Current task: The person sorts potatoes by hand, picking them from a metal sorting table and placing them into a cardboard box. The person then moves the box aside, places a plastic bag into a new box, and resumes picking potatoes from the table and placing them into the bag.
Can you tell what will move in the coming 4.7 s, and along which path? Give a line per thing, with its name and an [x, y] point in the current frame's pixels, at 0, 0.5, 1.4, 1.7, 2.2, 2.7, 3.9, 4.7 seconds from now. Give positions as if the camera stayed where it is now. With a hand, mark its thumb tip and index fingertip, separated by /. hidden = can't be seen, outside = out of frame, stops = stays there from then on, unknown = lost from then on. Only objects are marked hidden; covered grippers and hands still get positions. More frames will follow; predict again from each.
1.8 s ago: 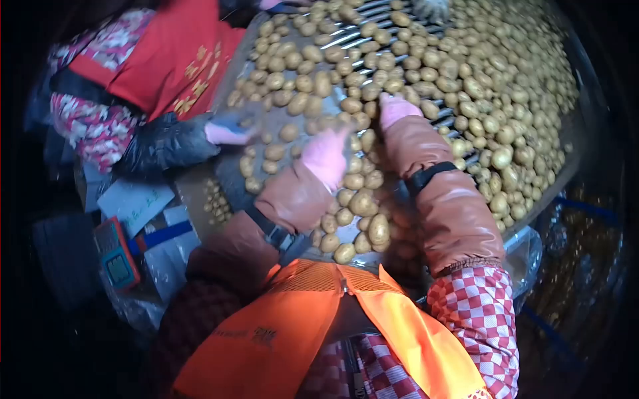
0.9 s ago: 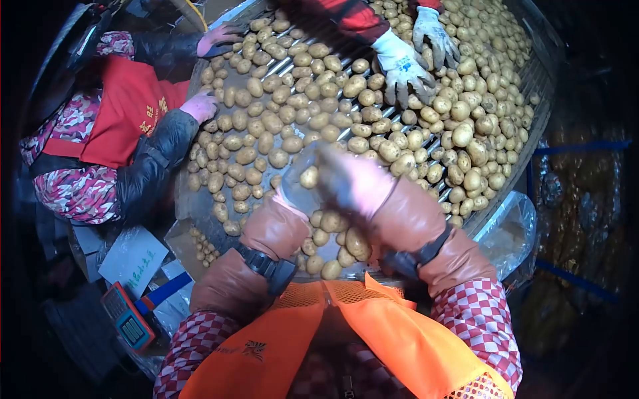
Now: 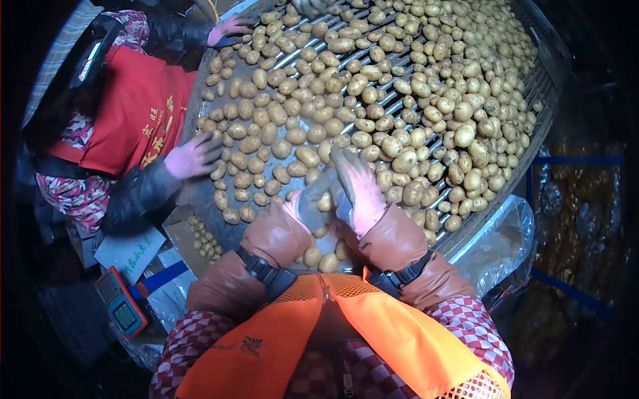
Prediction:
handful of small potatoes: [324, 199] [203, 261] hidden hidden hidden hidden hidden hidden
handful of small potatoes: hidden hidden hidden hidden hidden hidden [370, 230] [322, 257]
left hand: [345, 207]/[350, 176] [201, 257]/[202, 245] [279, 237]/[279, 223] [325, 227]/[326, 215] [315, 232]/[316, 220] [323, 231]/[322, 214] [383, 222]/[391, 207] [322, 230]/[344, 244]
right hand: [336, 187]/[335, 154] [485, 130]/[488, 125] [485, 165]/[494, 162] [441, 157]/[453, 140] [486, 171]/[494, 161] [508, 158]/[504, 154] [416, 216]/[408, 198] [456, 204]/[462, 185]

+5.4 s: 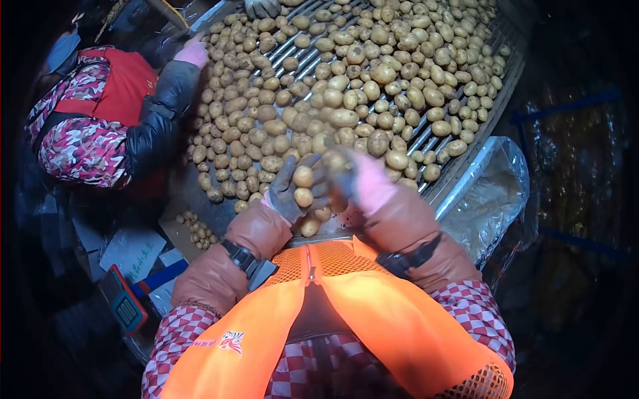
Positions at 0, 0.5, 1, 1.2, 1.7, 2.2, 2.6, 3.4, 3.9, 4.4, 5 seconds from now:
open cardboard box of potatoes: [192, 232] [192, 232] [192, 232] [192, 232] [179, 257] [197, 239] stops
handful of small potatoes: [304, 187] [257, 203] hidden hidden hidden hidden hidden hidden hidden hidden hidden
left hand: [289, 157]/[320, 157] [227, 187]/[254, 180] [221, 232]/[216, 227] [231, 227]/[215, 223] [210, 251]/[201, 239] [230, 265]/[226, 254] [214, 229]/[209, 221] [201, 219]/[198, 215] [237, 258]/[233, 245] [227, 256]/[228, 247] [231, 259]/[231, 251]
right hand: [340, 165]/[338, 149] [378, 98]/[378, 86] [375, 93]/[373, 82] [379, 104]/[372, 99] [219, 225]/[224, 225] [188, 235]/[191, 219] [240, 232]/[238, 218] [246, 229]/[239, 218] [244, 230]/[241, 217] [247, 230]/[240, 219] [249, 233]/[242, 220]

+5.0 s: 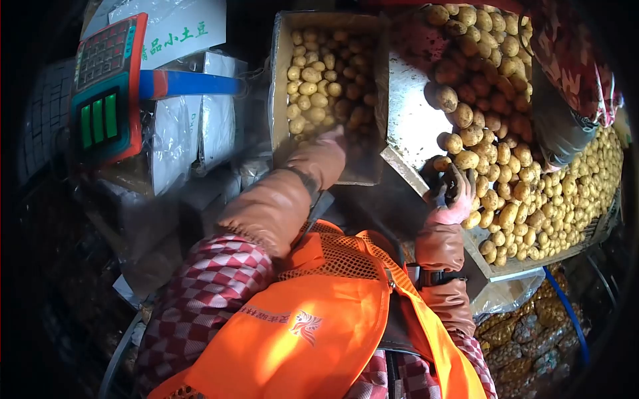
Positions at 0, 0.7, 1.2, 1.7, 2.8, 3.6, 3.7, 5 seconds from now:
clear plastic bag: [277, 95] [277, 95] [277, 95] [277, 95] [277, 95] [277, 95] [277, 95] [270, 119]
left hand: [337, 148]/[339, 137] [340, 148]/[339, 136] [278, 111]/[275, 108] [372, 122]/[375, 101] [391, 133]/[413, 105] [393, 185]/[400, 167] [340, 172]/[341, 153] [254, 187]/[245, 169]
right hand: [443, 182]/[453, 166] [445, 182]/[453, 166] [446, 185]/[458, 167] [458, 213]/[460, 204] [505, 269]/[510, 262] [518, 258]/[523, 244] [521, 255]/[526, 240] [397, 215]/[399, 208]

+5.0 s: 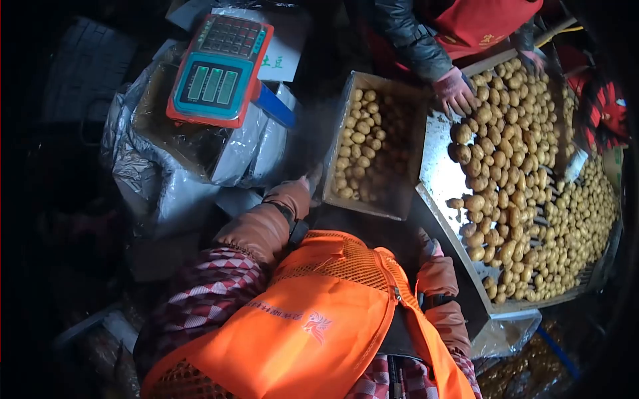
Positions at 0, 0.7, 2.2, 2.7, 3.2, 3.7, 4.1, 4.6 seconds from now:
clear plastic bag: [333, 150] [364, 172] [370, 143] [365, 141] [361, 151] [341, 176] [327, 194] [311, 214]
large oblong potato: hidden hidden hidden [515, 259] [517, 281] [500, 339] hidden hidden
left hand: [309, 199]/[301, 184] [347, 156]/[352, 154] [351, 160]/[354, 145] [372, 159]/[376, 142] [378, 208]/[383, 197] [369, 212]/[372, 205] [365, 221]/[363, 217] [347, 224]/[341, 225]
right hand: [420, 240]/[421, 237] [385, 200]/[386, 195] [384, 173]/[382, 167] [491, 257]/[502, 250] [520, 292]/[524, 276] [503, 347]/[504, 335] [489, 365]/[492, 358] [526, 288]/[536, 286]

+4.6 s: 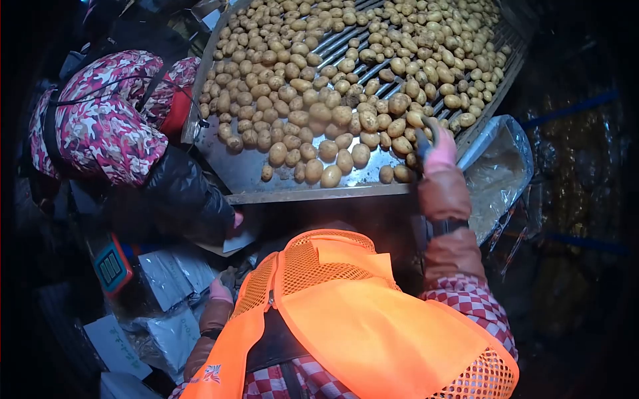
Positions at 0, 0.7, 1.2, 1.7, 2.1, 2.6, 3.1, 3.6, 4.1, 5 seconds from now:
clear plastic bag: [238, 274] [243, 264] [233, 267] [240, 280] [246, 278] [231, 294] [231, 294] [231, 294] [231, 294] hidden
white box lined with plastic: [115, 347] [115, 347] [115, 347] [115, 347] [115, 347] [115, 347] [102, 327] [74, 326] [95, 253] [187, 250]
blemished round potato: [398, 104] [464, 128] hidden hidden hidden hidden hidden hidden hidden hidden
yellow potato: hidden hidden hidden [414, 109] [468, 124] hidden hidden hidden hidden hidden
left hand: [231, 265]/[235, 267] [229, 258]/[233, 258] [229, 248]/[233, 248] [223, 286]/[226, 284] [239, 301]/[242, 301] [181, 299]/[168, 289] [104, 343]/[97, 352] [80, 337]/[78, 343] [120, 338]/[117, 339] [215, 267]/[212, 274]
right hand: [418, 131]/[426, 117] [476, 134]/[455, 120] [500, 195]/[496, 185] [418, 103]/[416, 98] [479, 124]/[474, 118] [328, 173]/[328, 159] [349, 155]/[351, 142] [357, 102]/[355, 91] [314, 146]/[309, 133] [323, 165]/[313, 145]

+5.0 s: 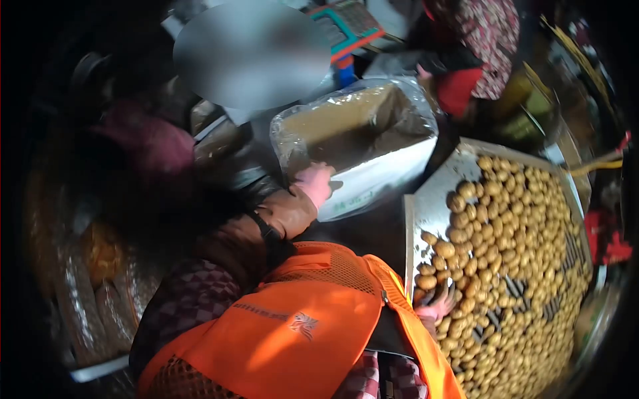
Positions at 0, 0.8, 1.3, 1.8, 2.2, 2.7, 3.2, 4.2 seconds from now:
white box lined with plastic: [357, 145] [386, 169] [416, 166] [430, 162] [422, 163] [469, 167] stops
left hand: [343, 183]/[332, 176] [349, 158]/[344, 143] [389, 160]/[387, 158] [401, 170]/[413, 163] [371, 193]/[368, 193] [465, 258]/[476, 258] [475, 241]/[487, 245] [514, 234]/[518, 237]
right hand: [430, 290]/[449, 281] [431, 292]/[448, 279] [434, 291]/[450, 280] [434, 292]/[451, 283] [442, 304]/[456, 294] [488, 296]/[502, 294] [454, 295]/[471, 294] [493, 277]/[496, 269]

